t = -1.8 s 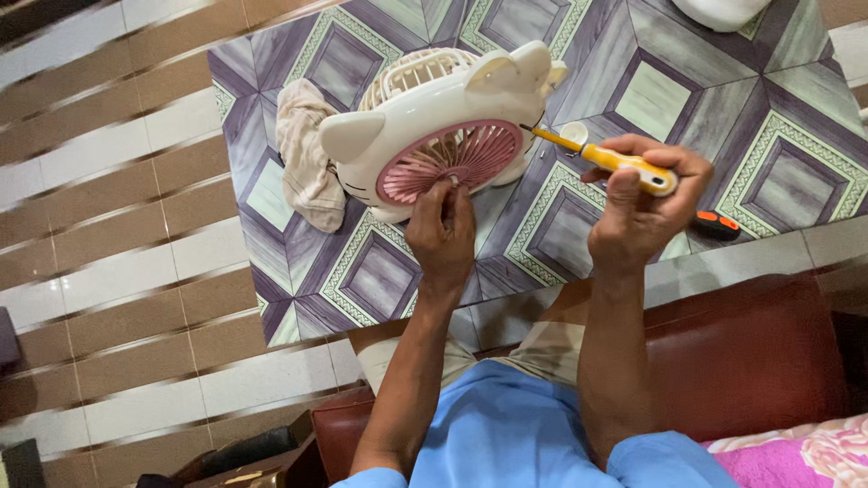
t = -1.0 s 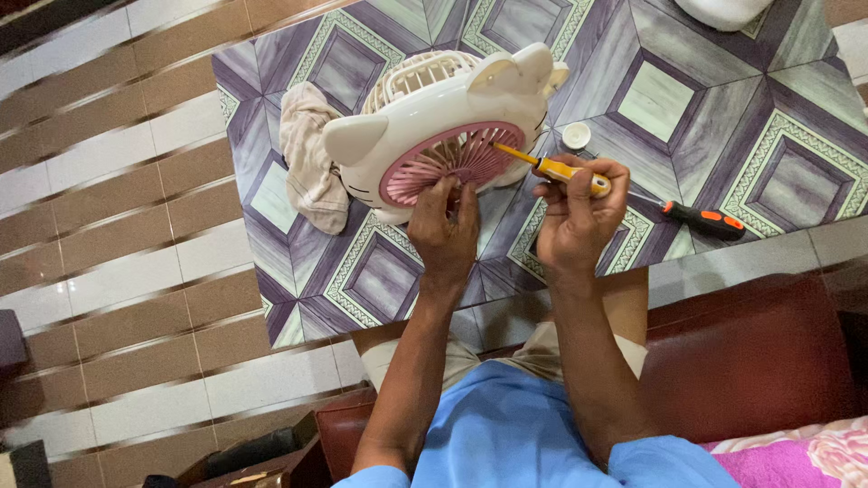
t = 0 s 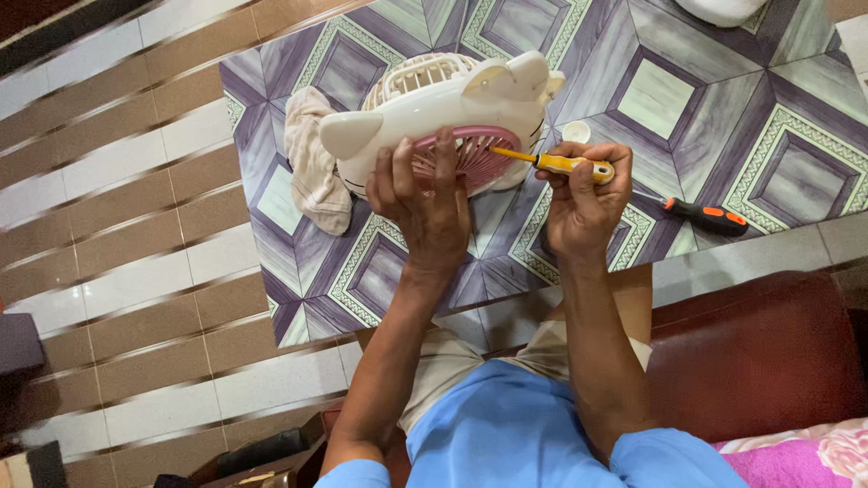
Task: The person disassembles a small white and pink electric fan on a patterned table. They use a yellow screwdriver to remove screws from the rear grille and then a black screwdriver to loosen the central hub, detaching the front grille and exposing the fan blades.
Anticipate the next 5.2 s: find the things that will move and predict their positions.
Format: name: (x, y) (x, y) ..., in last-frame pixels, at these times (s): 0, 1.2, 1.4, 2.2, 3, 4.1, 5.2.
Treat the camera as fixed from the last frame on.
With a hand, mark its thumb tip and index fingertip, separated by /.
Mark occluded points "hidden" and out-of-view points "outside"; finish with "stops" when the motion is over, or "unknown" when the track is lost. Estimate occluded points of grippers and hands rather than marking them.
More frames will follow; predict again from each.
white and pink cat-shaped fan: (437, 125) (441, 120) (447, 122) (446, 115) (449, 137) (448, 117) (460, 120)
yellow screwdriver: (552, 163) (539, 170) (537, 171) (478, 197) (511, 201) (504, 178) (505, 168)
left hand: (457, 169)/(449, 134) (442, 153)/(437, 133) (447, 159)/(441, 139) (452, 161)/(449, 127) (410, 181)/(329, 159) (390, 119)/(382, 127) (422, 133)/(394, 148)
right hand: (586, 160)/(591, 155) (545, 153)/(545, 146) (506, 148)/(511, 140) (455, 186)/(466, 187) (480, 179)/(484, 173) (466, 163)/(473, 141) (474, 148)/(488, 141)

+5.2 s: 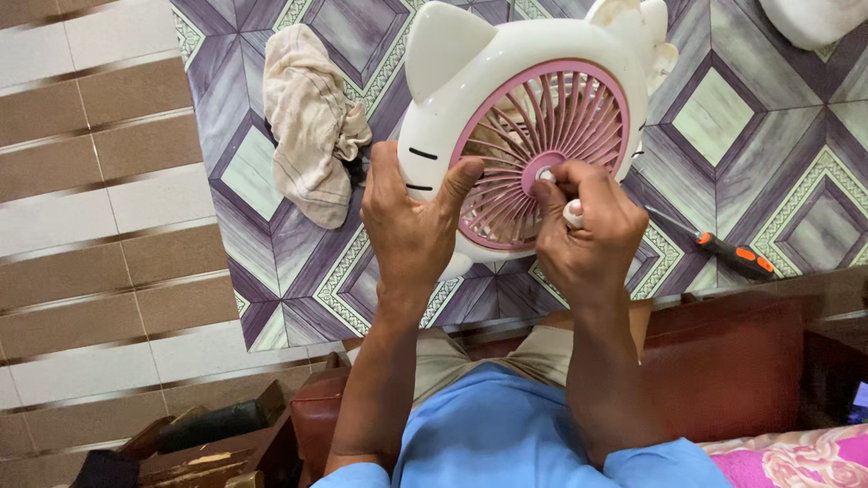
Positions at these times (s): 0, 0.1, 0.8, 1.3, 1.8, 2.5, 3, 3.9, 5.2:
white and pink cat-shaped fan: (529, 142) (531, 144) (532, 147) (531, 142) (510, 130) (472, 111) (469, 110) stops
yellow screwdriver: (574, 213) (572, 215) (576, 212) (613, 209) (635, 176) (622, 174) (628, 180) (574, 191) (582, 161)
left hand: (484, 163)/(429, 159) (487, 165)/(431, 161) (496, 171)/(437, 165) (492, 163)/(433, 155) (432, 133)/(406, 130) (399, 99)/(381, 120) (394, 109)/(374, 127) (494, 210)/(465, 185) (506, 212)/(482, 185)
right hand: (536, 177)/(557, 173) (538, 177)/(555, 173) (540, 174)/(563, 191) (575, 175)/(585, 179) (593, 151)/(620, 139) (707, 140)/(692, 151) (683, 148)/(693, 162) (632, 142)/(622, 146) (631, 105)/(643, 110)

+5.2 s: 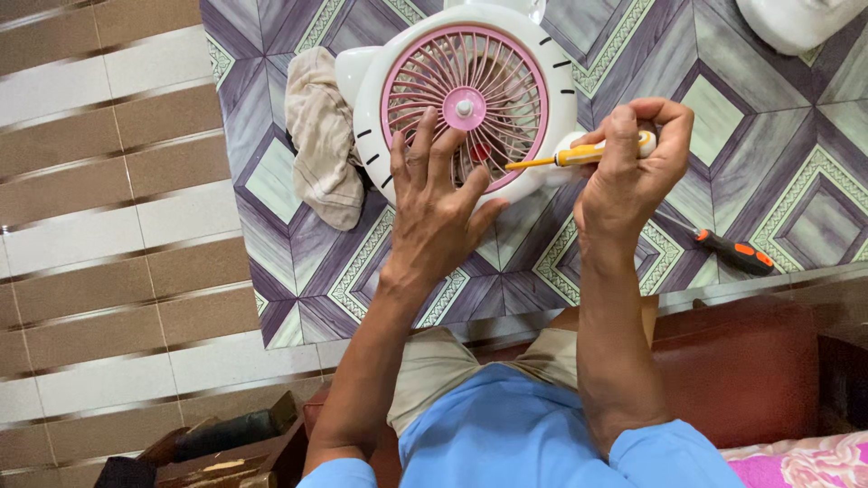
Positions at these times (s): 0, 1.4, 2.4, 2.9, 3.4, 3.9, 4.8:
white and pink cat-shaped fan: (464, 108) (463, 117) (462, 124) (458, 121) (448, 123) (451, 121) (461, 122)
yellow screwdriver: (578, 156) (591, 195) (587, 181) (547, 129) (541, 148) (612, 108) (605, 115)
left hand: (506, 206)/(483, 180) (515, 202)/(483, 193) (507, 203)/(487, 204) (504, 205)/(488, 207) (503, 202)/(487, 214) (483, 198)/(473, 197) (448, 135)/(445, 115)
right hand: (623, 101)/(636, 105) (608, 184)/(608, 187) (556, 179)/(561, 192) (507, 144)/(542, 123) (504, 152)/(535, 134) (553, 101)/(599, 81) (548, 141)/(561, 108)

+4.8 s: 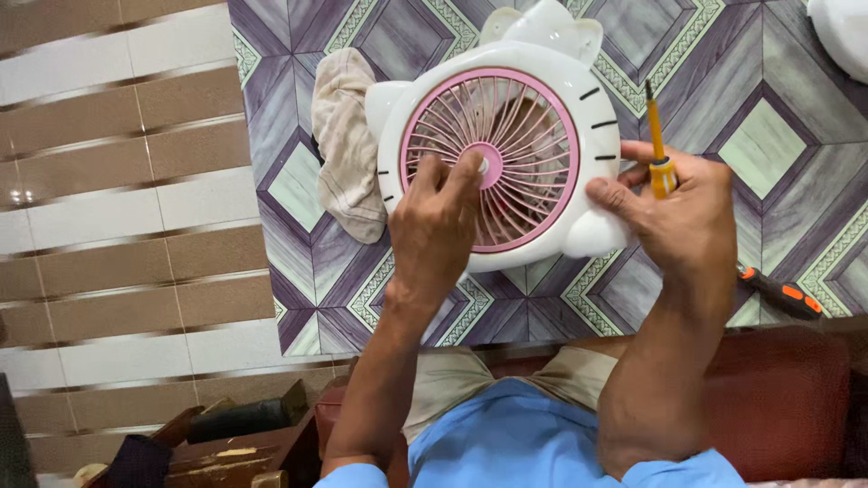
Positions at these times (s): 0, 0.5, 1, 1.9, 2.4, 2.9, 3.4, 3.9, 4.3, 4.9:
white and pink cat-shaped fan: (494, 157) (486, 157) (484, 160) (479, 158) (477, 157) (491, 156) (499, 151) (509, 159) (481, 188) (494, 207)
yellow screwdriver: (660, 163) (637, 173) (633, 180) (624, 181) (614, 188) (658, 161) (668, 150) (669, 160) (615, 165) (587, 213)
left hand: (478, 174)/(477, 153) (449, 189)/(461, 168) (448, 184)/(457, 173) (447, 183)/(443, 165) (436, 188)/(441, 173) (466, 179)/(463, 168) (414, 161)/(382, 155) (433, 185)/(403, 149) (456, 236)/(388, 188) (445, 272)/(396, 224)
right hand: (590, 185)/(608, 146) (569, 196)/(597, 153) (564, 198)/(596, 156) (550, 205)/(583, 159) (538, 207)/(576, 160) (584, 191)/(610, 147) (605, 177)/(622, 142) (616, 181)/(623, 143) (603, 179)/(621, 152) (528, 224)/(543, 241)

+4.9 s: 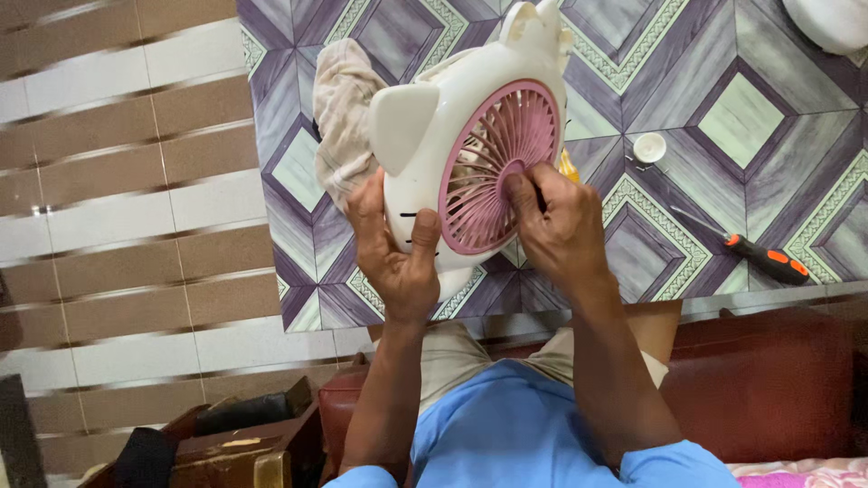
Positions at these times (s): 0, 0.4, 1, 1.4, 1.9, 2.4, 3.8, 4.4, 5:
left hand: (431, 209)/(387, 168) (435, 215)/(389, 174) (438, 243)/(386, 200) (438, 261)/(386, 214) (461, 265)/(409, 218) (467, 223)/(412, 182) (455, 220)/(401, 185) (457, 241)/(405, 201) (455, 237)/(408, 196)
right hand: (507, 175)/(522, 193) (508, 183)/(523, 189) (526, 212)/(523, 217) (529, 206)/(514, 236) (536, 202)/(532, 239) (535, 185)/(535, 195) (523, 188)/(531, 173) (530, 195)/(539, 190) (529, 191)/(539, 181)

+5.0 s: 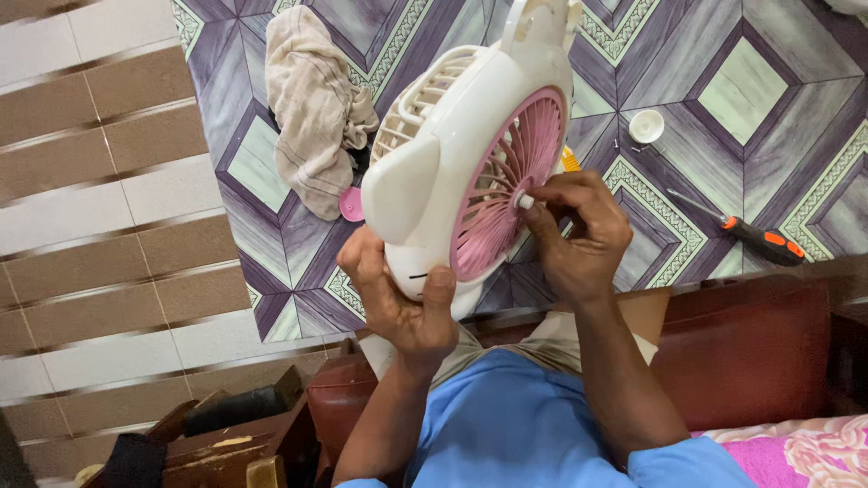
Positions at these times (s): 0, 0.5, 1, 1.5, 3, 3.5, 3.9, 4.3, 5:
white and pink cat-shaped fan: (472, 163) (468, 156) (470, 158) (468, 156) (408, 100) (409, 109) stops
yellow screwdriver: (570, 160) (570, 160) (570, 160) (570, 160) (579, 142) (506, 215) (488, 228) (495, 252) (554, 207)
left hand: (444, 267)/(388, 222) (434, 252)/(378, 210) (427, 250)/(371, 206) (422, 236)/(364, 192) (318, 112)/(268, 85) (466, 204)/(463, 172) (482, 220)/(477, 207) (484, 235)/(482, 214) (565, 240)/(558, 216)
right hand: (523, 201)/(534, 190) (504, 193)/(522, 199) (501, 203)/(514, 185) (493, 194)/(523, 182) (588, 187)/(576, 164) (533, 251)/(516, 224) (504, 252)/(490, 242) (503, 272)/(498, 259) (666, 200)/(669, 174)

